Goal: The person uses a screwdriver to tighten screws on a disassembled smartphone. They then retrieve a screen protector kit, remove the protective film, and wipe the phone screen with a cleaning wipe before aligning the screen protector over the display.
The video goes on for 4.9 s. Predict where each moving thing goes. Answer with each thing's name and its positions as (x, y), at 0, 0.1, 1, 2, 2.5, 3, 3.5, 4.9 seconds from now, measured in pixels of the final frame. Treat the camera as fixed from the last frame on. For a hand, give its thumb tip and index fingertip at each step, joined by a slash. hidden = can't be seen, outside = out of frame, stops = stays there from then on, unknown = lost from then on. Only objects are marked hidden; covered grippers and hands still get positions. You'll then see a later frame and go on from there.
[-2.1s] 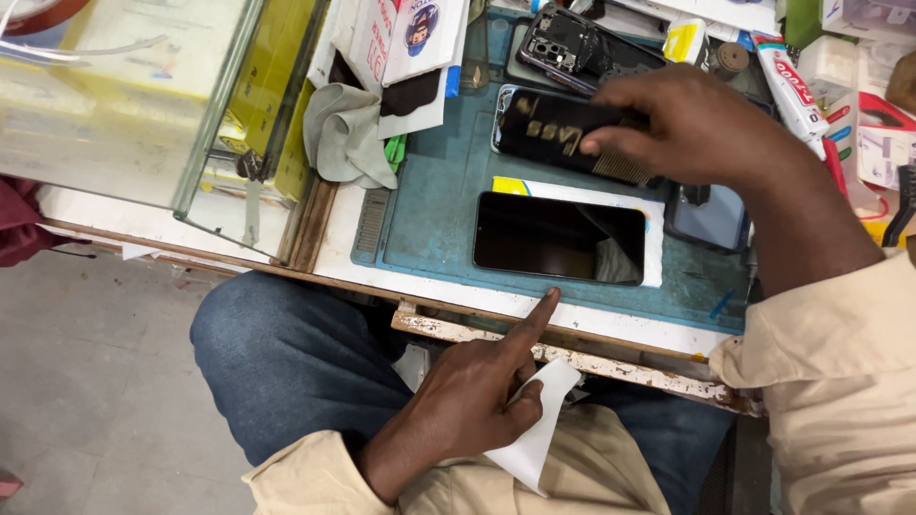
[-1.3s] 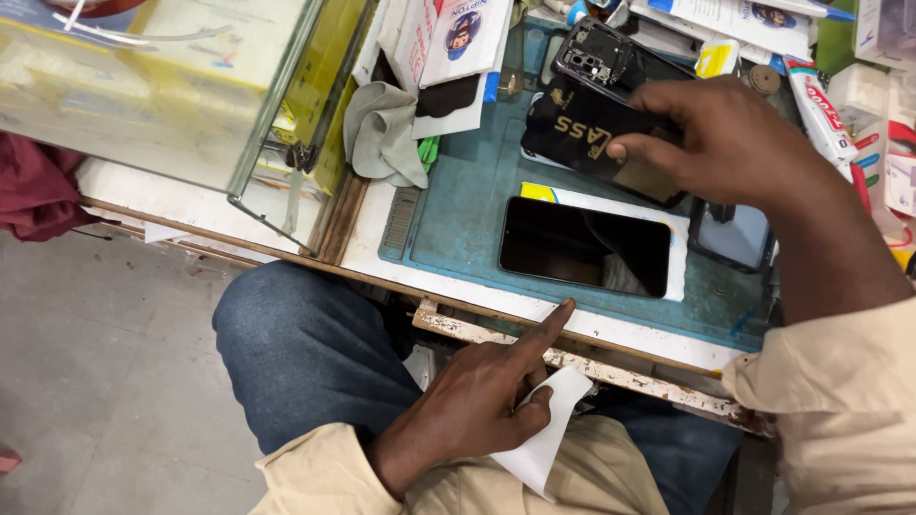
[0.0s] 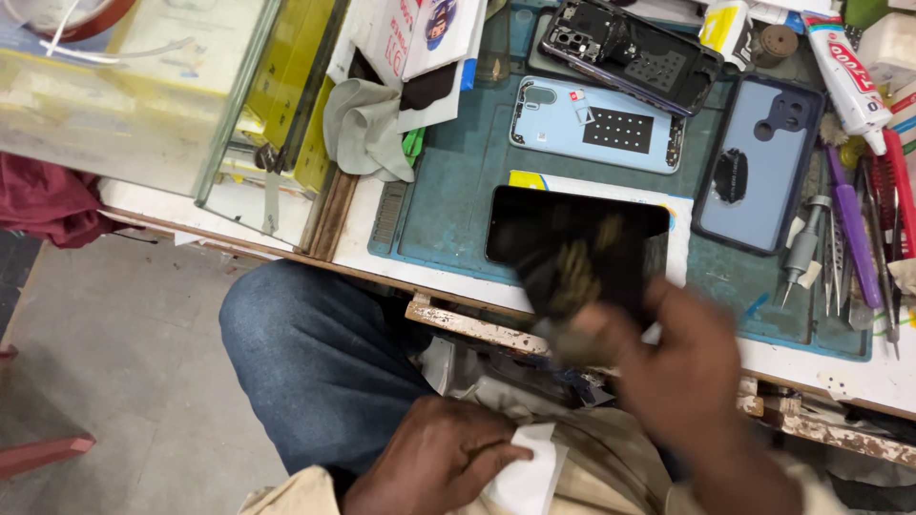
clear tempered glass screen protector: (580, 279) (600, 217) (646, 279) (486, 417) (432, 400) (452, 393) (457, 394) (759, 289)
black backing film with gold GLASS lettering: (580, 279) (600, 217) (646, 279) (486, 420) (432, 400) (452, 393) (457, 394) (759, 289)
white cleaning wipe: (527, 469) (522, 450) (498, 424) (412, 421) (348, 429) (350, 429) (341, 443) (468, 242)
left hand: (521, 449)/(502, 446) (521, 428)/(514, 416) (480, 395)/(473, 394) (395, 411)/(402, 398) (364, 415)/(379, 399) (374, 402)/(381, 392) (365, 402)/(370, 392) (466, 252)/(476, 225)
right hand: (578, 323)/(589, 308) (627, 246)/(626, 231) (671, 300)/(663, 283) (502, 437)/(518, 418) (472, 416)/(469, 381) (477, 406)/(479, 352) (491, 451)/(492, 345) (720, 344)/(808, 273)

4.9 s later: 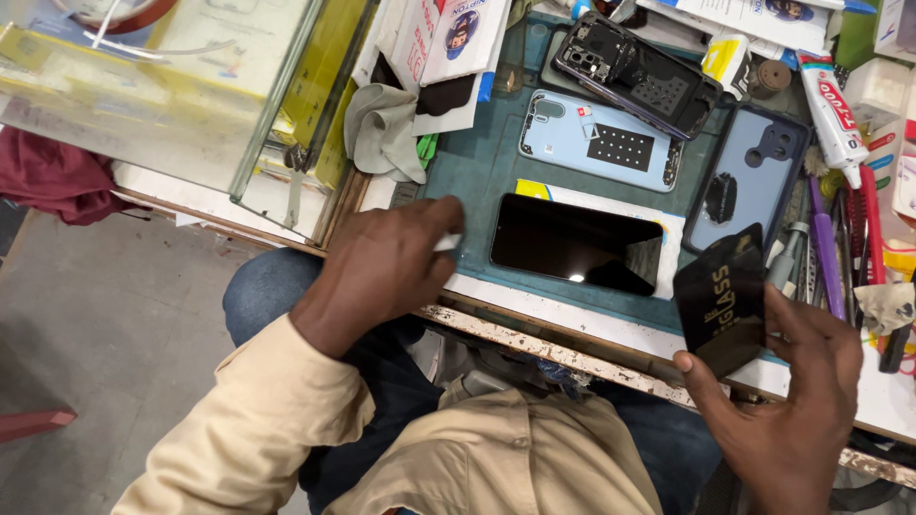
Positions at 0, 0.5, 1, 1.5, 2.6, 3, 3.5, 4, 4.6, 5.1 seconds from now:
clear tempered glass screen protector: (723, 303) (724, 304) (721, 307) (705, 316) (708, 312) (723, 312) (731, 312) (729, 313) (729, 309) (749, 311)
black backing film with gold GLASS lettering: (723, 303) (724, 304) (721, 307) (705, 316) (708, 312) (723, 312) (731, 312) (729, 313) (729, 309) (749, 311)
white cleaning wipe: (447, 243) (452, 265) (446, 255) (425, 265) (407, 294) (401, 330) (394, 336) (391, 340) (406, 319) (425, 275)
left hand: (443, 253)/(455, 227) (450, 274)/(482, 216) (445, 265)/(454, 239) (453, 267)/(444, 259) (458, 215)/(443, 210) (459, 243)/(443, 245) (454, 245)/(433, 252) (439, 256)/(440, 244) (427, 264)/(427, 253) (488, 227)/(487, 197)
right hand: (683, 355)/(769, 291) (686, 358)/(773, 293) (682, 362)/(768, 298) (674, 368)/(752, 302) (675, 365)/(753, 298) (682, 360)/(777, 294) (691, 363)/(787, 295) (693, 362)/(783, 301) (690, 357)/(783, 301) (708, 357)/(806, 306)

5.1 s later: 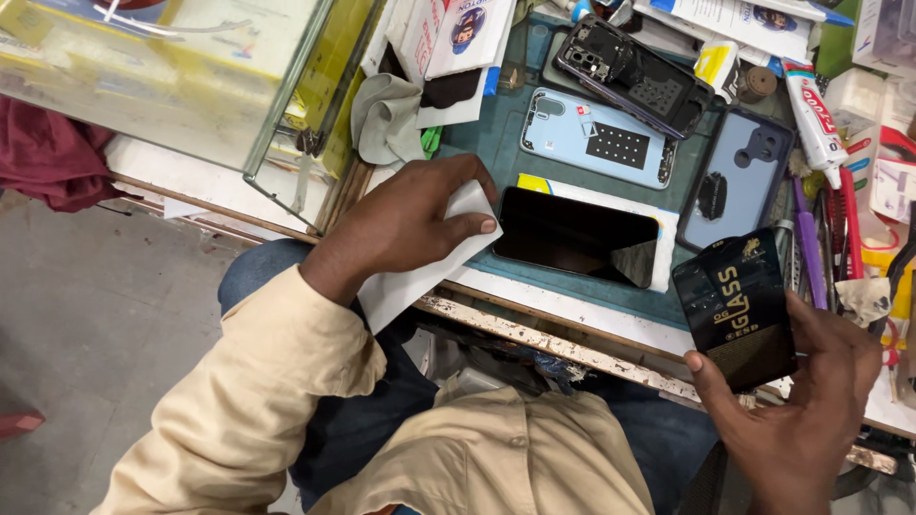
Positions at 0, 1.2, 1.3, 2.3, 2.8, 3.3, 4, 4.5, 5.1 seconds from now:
clear tempered glass screen protector: (737, 310) (750, 315) (747, 318) (745, 317) (688, 351) (523, 395) (487, 397) (457, 406) (617, 215)
black backing film with gold GLASS lettering: (737, 310) (750, 315) (747, 318) (745, 317) (688, 351) (523, 395) (487, 397) (408, 400) (332, 346)
white cleaning wipe: (426, 269) (447, 259) (449, 262) (398, 317) (391, 358) (391, 422) (380, 427) (321, 394) (263, 333)
left hand: (490, 223)/(490, 194) (513, 222)/(489, 186) (515, 226)/(487, 193) (439, 320)/(447, 280) (422, 315)/(444, 311) (452, 385)/(459, 383) (418, 391)/(421, 381) (352, 355)/(353, 350) (283, 314)/(303, 301)
right hand: (698, 354)/(791, 305) (704, 358)/(811, 312) (704, 360)/(810, 312) (703, 364)/(805, 317) (672, 400)/(734, 323) (553, 437)/(564, 356) (513, 438)/(535, 352) (460, 483)/(480, 350) (631, 290)/(655, 187)

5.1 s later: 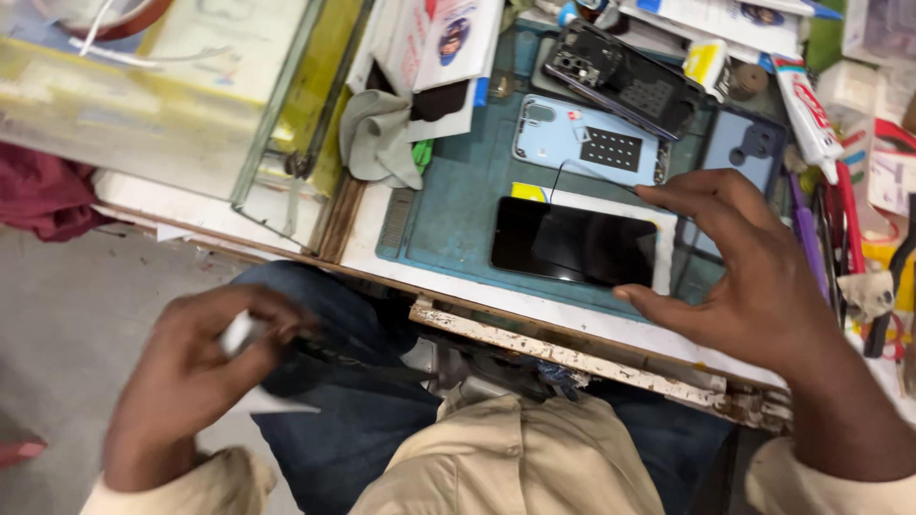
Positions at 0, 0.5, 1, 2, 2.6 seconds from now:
clear tempered glass screen protector: (608, 226) (574, 236) (572, 243) (565, 242) (563, 241)
black backing film with gold GLASS lettering: (326, 372) (405, 359) (424, 336) stops
white cleaning wipe: (255, 365) (421, 246) (444, 229) (450, 238) (450, 237)
left hand: (275, 343)/(295, 328) (452, 252)/(447, 246) (475, 242)/(471, 225) stops
right hand: (626, 300)/(645, 196) (597, 287)/(591, 200) (593, 289)/(585, 207) (596, 296)/(592, 210) (594, 294)/(592, 211)

